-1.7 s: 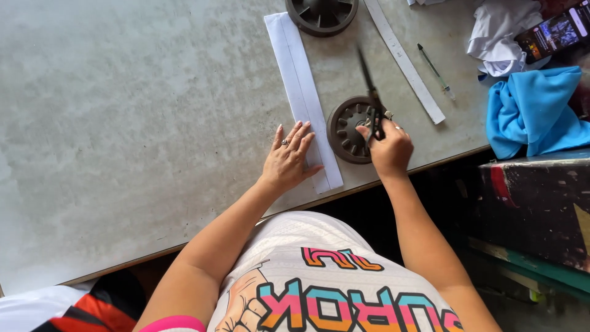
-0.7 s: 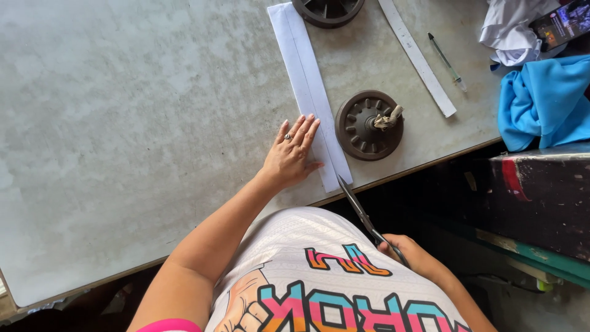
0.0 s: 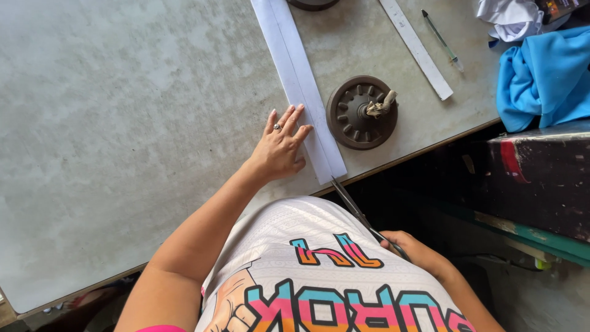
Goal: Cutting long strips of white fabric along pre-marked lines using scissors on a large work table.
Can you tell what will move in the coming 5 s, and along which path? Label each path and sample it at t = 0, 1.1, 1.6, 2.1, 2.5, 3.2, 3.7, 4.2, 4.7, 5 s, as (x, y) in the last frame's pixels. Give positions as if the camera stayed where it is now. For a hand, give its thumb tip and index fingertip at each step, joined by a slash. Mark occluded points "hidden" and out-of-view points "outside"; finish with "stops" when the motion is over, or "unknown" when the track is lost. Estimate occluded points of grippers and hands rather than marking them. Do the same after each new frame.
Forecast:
black tailor's scissors: (361, 217) (344, 182) (338, 179) (339, 179) (337, 176) (337, 171) (334, 164) (330, 154) (326, 144) (327, 144)
left hand: (300, 161)/(309, 129) (310, 152)/(310, 144) (312, 151)/(310, 145) (312, 140)/(302, 131) (311, 141)/(305, 134) (311, 143)/(305, 132) (311, 144)/(306, 134) (311, 144)/(306, 135) (308, 134)/(302, 125) (297, 112)/(295, 103)
right hand: (379, 242)/(365, 255) (362, 195)/(348, 217) (345, 192)/(342, 209) (341, 191)/(343, 209) (339, 189)/(340, 207) (335, 186)/(341, 206) (331, 181)/(339, 201) (330, 170)/(336, 189) (326, 162)/(334, 181) (324, 164)/(334, 183)

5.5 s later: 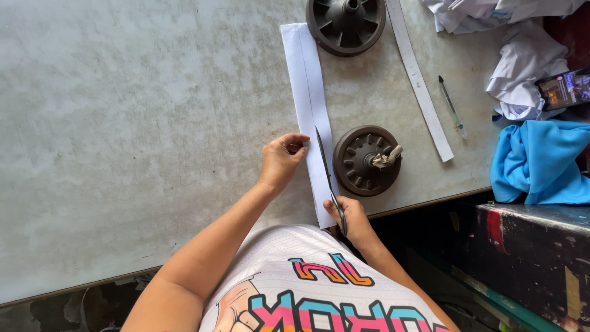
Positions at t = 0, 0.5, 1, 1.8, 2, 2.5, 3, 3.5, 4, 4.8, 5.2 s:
black tailor's scissors: (329, 181) (327, 174) (325, 167) (323, 158) (323, 156) (320, 145) (319, 134) (317, 131) (317, 124) (316, 110) (316, 110)
left hand: (305, 152)/(308, 140) (304, 152)/(309, 141) (303, 152)/(309, 141) (301, 125)/(304, 113) (301, 126)/(304, 113) (301, 126)/(304, 113) (301, 126)/(304, 112) (302, 117)/(303, 104) (297, 98)/(298, 83) (296, 85)/(296, 70) (289, 63)/(291, 51)
right hand: (322, 200)/(328, 218) (323, 190)/(330, 209) (321, 183)/(330, 204) (319, 175)/(323, 196) (318, 174)/(323, 195) (315, 161)/(322, 182) (312, 148)/(322, 172) (311, 146)/(322, 170) (312, 141)/(320, 164) (309, 124)/(317, 148) (308, 125)/(315, 148)

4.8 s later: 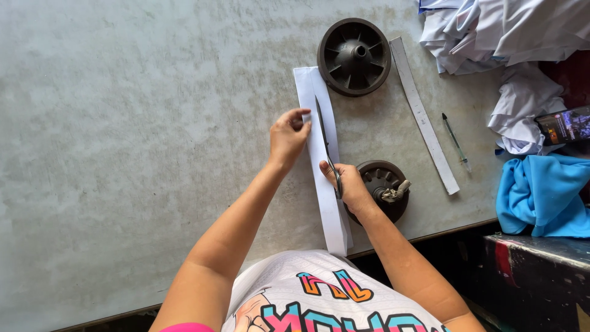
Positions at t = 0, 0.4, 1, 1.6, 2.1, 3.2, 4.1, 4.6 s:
black tailor's scissors: (327, 148) (327, 147) (327, 148) (326, 139) (324, 132) (321, 122) (350, 110) (424, 163)
long white fabric strip: (320, 160) (319, 158) (320, 159) (319, 159) (319, 158) (319, 159) (316, 159) (330, 166)
narrow white fabric offcut: hidden hidden hidden hidden hidden hidden (327, 139) (344, 181)
left hand: (308, 125)/(309, 112) (302, 105)/(304, 95) (306, 96)/(308, 86) (305, 96)/(308, 86) (305, 95)/(305, 83) (304, 96)/(301, 76) (295, 96)/(294, 82) (323, 121)/(315, 91)
right hand: (320, 161)/(328, 183) (319, 162)/(326, 183) (320, 162)/(327, 183) (321, 152)/(327, 174) (321, 147)/(327, 168) (317, 135)/(323, 155) (337, 139)/(347, 153) (403, 186)/(413, 195)

